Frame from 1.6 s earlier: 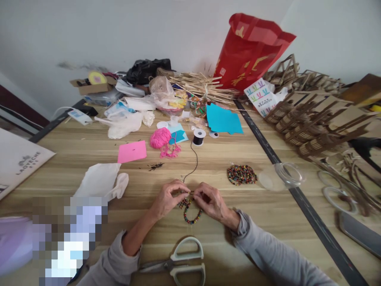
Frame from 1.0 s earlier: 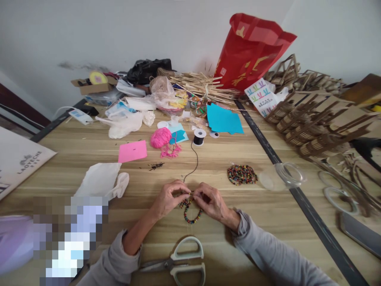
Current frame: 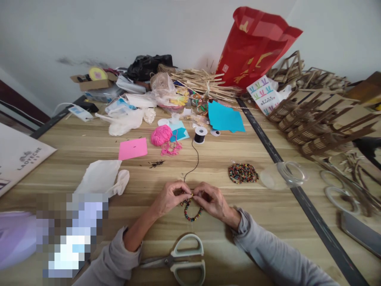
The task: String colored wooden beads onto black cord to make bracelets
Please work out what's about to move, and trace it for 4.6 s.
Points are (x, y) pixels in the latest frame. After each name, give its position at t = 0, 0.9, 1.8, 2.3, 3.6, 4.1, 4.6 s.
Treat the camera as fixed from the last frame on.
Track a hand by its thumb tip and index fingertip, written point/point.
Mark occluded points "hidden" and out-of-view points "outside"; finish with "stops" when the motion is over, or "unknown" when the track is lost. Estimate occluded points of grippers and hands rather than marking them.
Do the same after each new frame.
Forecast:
left hand: (192, 196)/(191, 197) (194, 192)/(199, 193) (196, 200)/(203, 203) (187, 193)/(191, 194) (182, 190)/(182, 192) (182, 190)/(183, 192) (185, 196)/(192, 199)
right hand: (194, 198)/(194, 197) (200, 188)/(200, 190) (204, 190)/(204, 190) (204, 191)/(203, 191) (207, 202)/(202, 202) (204, 201)/(201, 205) (203, 200)/(203, 205)

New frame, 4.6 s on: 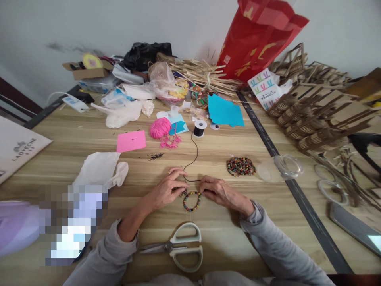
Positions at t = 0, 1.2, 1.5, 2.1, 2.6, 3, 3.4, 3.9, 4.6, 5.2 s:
left hand: (184, 188)/(191, 190) (182, 192)/(197, 193) (184, 192)/(198, 193) (182, 190)/(194, 192) (181, 191)/(194, 194) (179, 190)/(193, 194) (179, 190)/(191, 196) (178, 191)/(190, 197) (179, 192)/(189, 199) (178, 195)/(186, 203)

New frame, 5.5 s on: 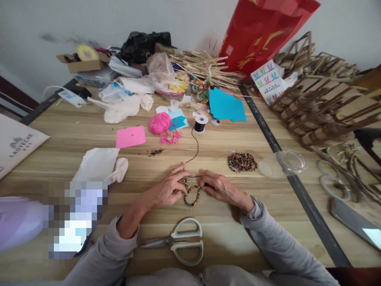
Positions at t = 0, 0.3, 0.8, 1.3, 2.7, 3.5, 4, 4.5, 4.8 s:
left hand: (178, 191)/(188, 198) (178, 193)/(186, 199) (184, 197)/(186, 200) (184, 197)/(186, 201) (187, 204)/(189, 207) (191, 208)/(191, 208) (195, 206)/(195, 205) (195, 205)/(195, 204) (198, 203)/(197, 202)

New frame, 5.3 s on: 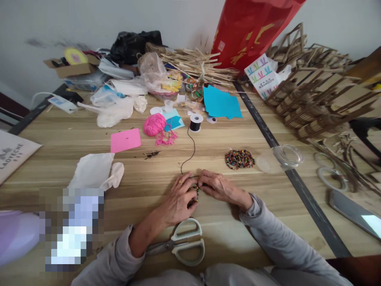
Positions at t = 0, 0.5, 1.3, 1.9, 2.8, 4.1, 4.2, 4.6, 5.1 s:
left hand: (195, 201)/(197, 201) (193, 201)/(196, 200) (194, 199)/(197, 202) (192, 195)/(199, 197) (190, 194)/(200, 194) (192, 187)/(197, 187) (193, 187)/(197, 188) (190, 186)/(193, 189) (187, 184)/(189, 187)
right hand: (201, 186)/(199, 189) (201, 186)/(199, 189) (202, 186)/(199, 189) (202, 186)/(199, 189) (202, 186)/(200, 189) (198, 186)/(196, 186) (197, 187)/(195, 186) (204, 175)/(203, 172) (195, 178)/(195, 176)

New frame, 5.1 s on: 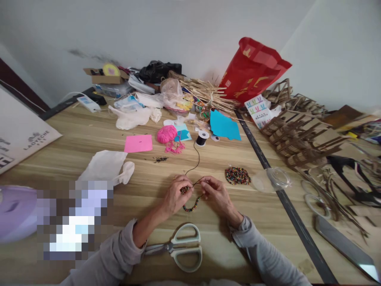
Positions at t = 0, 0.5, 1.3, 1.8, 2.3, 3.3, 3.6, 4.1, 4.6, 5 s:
left hand: (192, 188)/(194, 192) (194, 190)/(195, 194) (179, 187)/(183, 188) (177, 185)/(181, 186) (179, 185)/(182, 186) (181, 185)/(185, 185) (182, 186)/(185, 187) (186, 181)/(186, 181) (187, 181)/(187, 181) (188, 183)/(188, 182)
right hand: (202, 183)/(200, 182) (193, 187)/(193, 187) (196, 188)/(196, 189) (193, 186)/(192, 188) (194, 184)/(194, 187) (194, 182)/(195, 185) (194, 183)/(194, 186) stops

